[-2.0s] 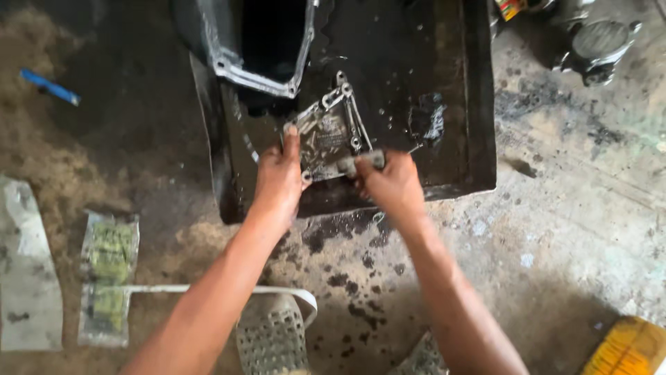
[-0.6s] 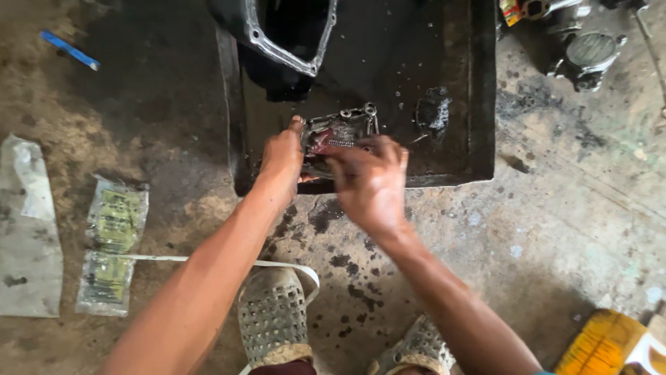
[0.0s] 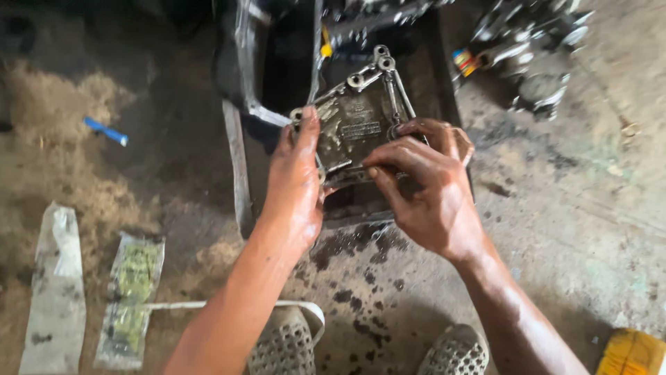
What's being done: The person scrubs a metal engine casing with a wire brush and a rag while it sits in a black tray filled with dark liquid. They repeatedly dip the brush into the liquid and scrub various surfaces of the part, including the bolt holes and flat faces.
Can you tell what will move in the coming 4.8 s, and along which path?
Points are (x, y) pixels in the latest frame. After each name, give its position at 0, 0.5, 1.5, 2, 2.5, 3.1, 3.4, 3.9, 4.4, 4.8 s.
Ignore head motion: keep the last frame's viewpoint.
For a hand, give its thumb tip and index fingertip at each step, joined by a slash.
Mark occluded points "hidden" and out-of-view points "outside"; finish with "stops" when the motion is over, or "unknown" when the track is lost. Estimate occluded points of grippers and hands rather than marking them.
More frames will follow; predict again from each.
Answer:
cast metal engine casing: (352, 123) (393, 63) (408, 46) (382, 54) (371, 61) (368, 67) (374, 73) (373, 67) stops
flat grey metal scraper blade: (359, 172) (394, 154) (423, 126) (443, 132) (431, 115) (420, 122) (416, 126) (433, 118) (416, 146) (411, 151)
left hand: (311, 107)/(321, 112) (334, 53)/(311, 55) (378, 103)/(359, 68) (348, 70)/(339, 61) (353, 106)/(336, 87) (337, 83)/(343, 68) (349, 93)/(337, 72) (331, 87)/(348, 74) (322, 79)/(357, 67) (330, 89)/(338, 65)
right hand: (376, 176)/(375, 164) (399, 153)/(398, 149) (417, 135)/(414, 123) (434, 143)/(431, 129) (427, 117)/(409, 122) (408, 127)/(399, 132) (403, 137)/(398, 136) (421, 129)/(413, 125) (399, 155)/(395, 151) (392, 161)/(393, 156)

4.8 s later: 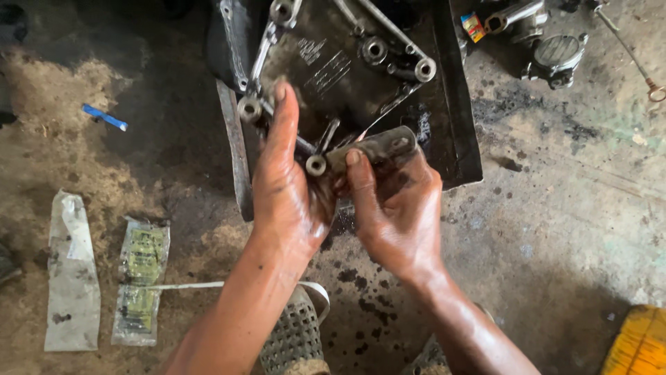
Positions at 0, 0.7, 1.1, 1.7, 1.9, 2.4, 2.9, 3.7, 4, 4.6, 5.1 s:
cast metal engine casing: (329, 75) (325, 85) (337, 86) (352, 98) (350, 99) (359, 105) (373, 116) (385, 137) (389, 139) (382, 129) (365, 130)
flat grey metal scraper blade: (370, 150) (382, 136) (375, 136) (354, 124) (346, 134) (351, 143) (361, 146) (361, 152) (353, 157) (368, 147) (358, 152)
left hand: (279, 99)/(304, 81) (280, 100)/(306, 85) (261, 110)/(290, 95) (266, 85)/(342, 86) (275, 71)/(340, 95) (296, 75)/(350, 122) (299, 96)/(358, 80) (332, 102)/(369, 101) (328, 104)/(367, 98) (322, 95)/(362, 87) (311, 106)/(342, 92)
right hand: (354, 159)/(356, 156) (368, 146)/(363, 144) (361, 148)/(356, 144) (335, 148)/(330, 130) (332, 159)/(332, 159) (339, 166)/(333, 161) (345, 160)/(342, 160) (342, 179)/(339, 175) (351, 187)/(360, 193) (364, 159)/(356, 160) (362, 163)/(361, 176)

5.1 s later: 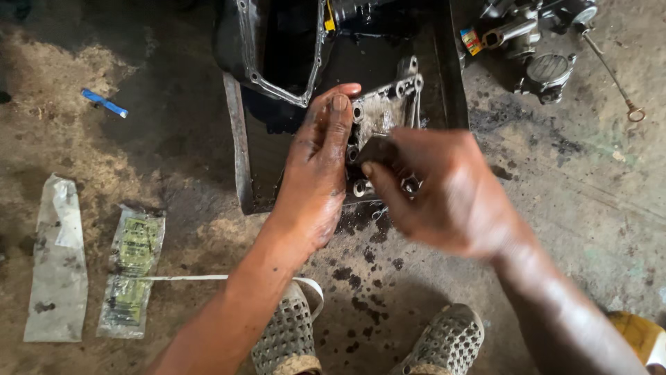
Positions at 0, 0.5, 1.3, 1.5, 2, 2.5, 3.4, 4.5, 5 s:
cast metal engine casing: (385, 130) (382, 114) (396, 123) (389, 128) (390, 129) (397, 126) (390, 125) (393, 138) (390, 147)
flat grey metal scraper blade: (377, 151) (404, 148) (399, 121) (390, 116) (400, 110) (398, 129) (402, 111) (424, 104) (404, 92)
left hand: (337, 102)/(363, 92) (319, 95)/(344, 78) (328, 97)/(360, 82) (334, 99)/(357, 86) (329, 96)/(356, 83) (335, 96)/(364, 81) (334, 94)/(363, 82) (337, 96)/(369, 87) (339, 97)/(370, 92)
right hand: (380, 162)/(378, 175) (396, 162)/(392, 150) (389, 140)/(389, 132) (389, 135)/(384, 129) (404, 130)/(399, 125) (390, 145)/(380, 145) (392, 115)/(389, 107) (408, 117)/(404, 106) (400, 128)/(404, 137)

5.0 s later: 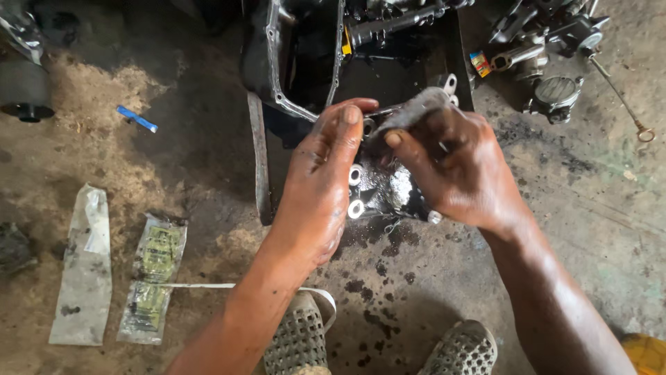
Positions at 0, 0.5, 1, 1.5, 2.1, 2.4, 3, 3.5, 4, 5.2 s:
cast metal engine casing: (398, 161) (401, 156) (397, 160) (397, 161) (388, 159) (377, 166) (381, 154) (381, 146) (392, 158) (392, 190)
flat grey metal scraper blade: (410, 112) (428, 150) (418, 146) (438, 115) (405, 146) (384, 128) (389, 143) (387, 149) (384, 147) (390, 176)
left hand: (351, 116)/(379, 112) (347, 113)/(377, 109) (354, 112)/(382, 109) (350, 120)/(379, 116) (342, 119)/(372, 112) (348, 130)/(366, 124) (345, 123)/(364, 116) (345, 122)/(364, 112) (341, 134)/(366, 118) (343, 142)/(391, 141)
right hand: (406, 145)/(410, 154) (413, 149)/(411, 140) (408, 139)/(400, 137) (425, 129)/(414, 131) (389, 142)/(385, 137) (383, 145)/(388, 144) (392, 151)/(388, 147) (386, 159)/(384, 160) (381, 165)/(368, 175) (384, 193)/(381, 178)

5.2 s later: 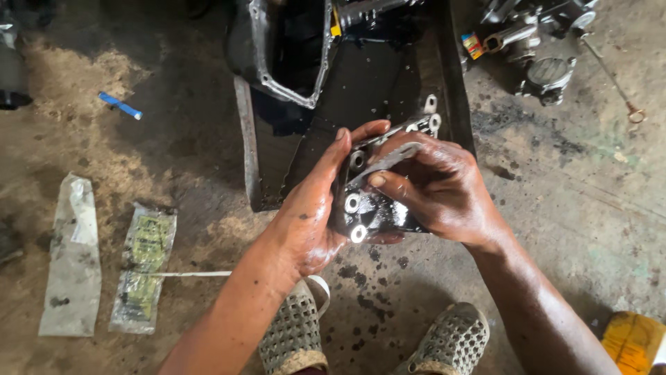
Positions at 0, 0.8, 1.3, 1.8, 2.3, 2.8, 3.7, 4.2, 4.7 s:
cast metal engine casing: (387, 179) (376, 181) (360, 132) (357, 131) (353, 132) (350, 133) (318, 132) (303, 132) (297, 139)
flat grey metal scraper blade: (385, 164) (383, 158) (408, 156) (381, 176) (388, 153) (359, 161) (439, 176) (442, 165) (442, 165)
black pointed scraper piece: hidden hidden hidden hidden hidden hidden (398, 186) (398, 186) (387, 165)
left hand: (335, 128)/(386, 127) (347, 129)/(384, 129) (309, 115)/(343, 90) (307, 99)/(342, 78) (298, 100)/(341, 81) (311, 105)/(345, 80) (278, 117)/(302, 92) (263, 117)/(289, 97) (266, 120)/(289, 102)
right hand: (379, 182)/(375, 166) (372, 180)/(370, 178) (400, 176)/(390, 172) (367, 187)/(365, 175) (378, 171)/(371, 169) (364, 186)/(363, 186) (442, 175)/(447, 148) (417, 178)/(410, 175) (405, 177)/(404, 158)

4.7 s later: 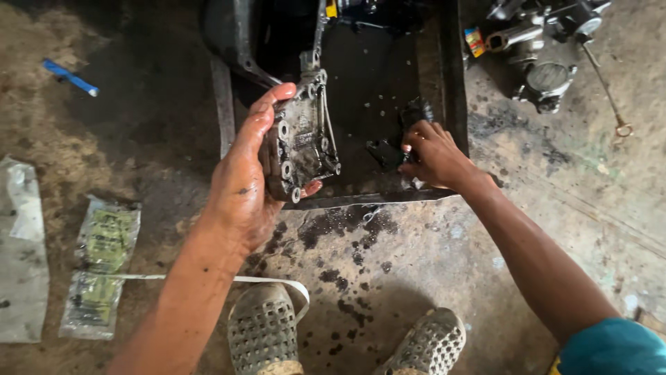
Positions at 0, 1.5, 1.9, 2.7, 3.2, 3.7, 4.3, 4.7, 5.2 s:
cast metal engine casing: (302, 135) (363, 114) (346, 113) (340, 115) (342, 120) (344, 119) (333, 114) (341, 116) (350, 103)
black pointed scraper piece: (387, 155) (405, 173) (418, 108) (397, 165) (389, 169) (402, 169) (411, 172) (392, 176) (368, 178)
left hand: (265, 111)/(292, 89) (308, 77)/(353, 50) (289, 78)/(326, 52) (292, 77)/(327, 54) (295, 80)/(331, 59) (310, 82)/(344, 65) (282, 86)/(316, 52) (302, 81)/(336, 55) (312, 110)/(356, 60)
right hand: (405, 169)/(406, 148) (429, 186)/(426, 178) (437, 130)/(433, 115) (421, 176)/(424, 166) (415, 175)/(424, 164) (426, 177)/(374, 161) (439, 189)/(418, 171) (405, 193)/(362, 178) (395, 184)/(372, 150)

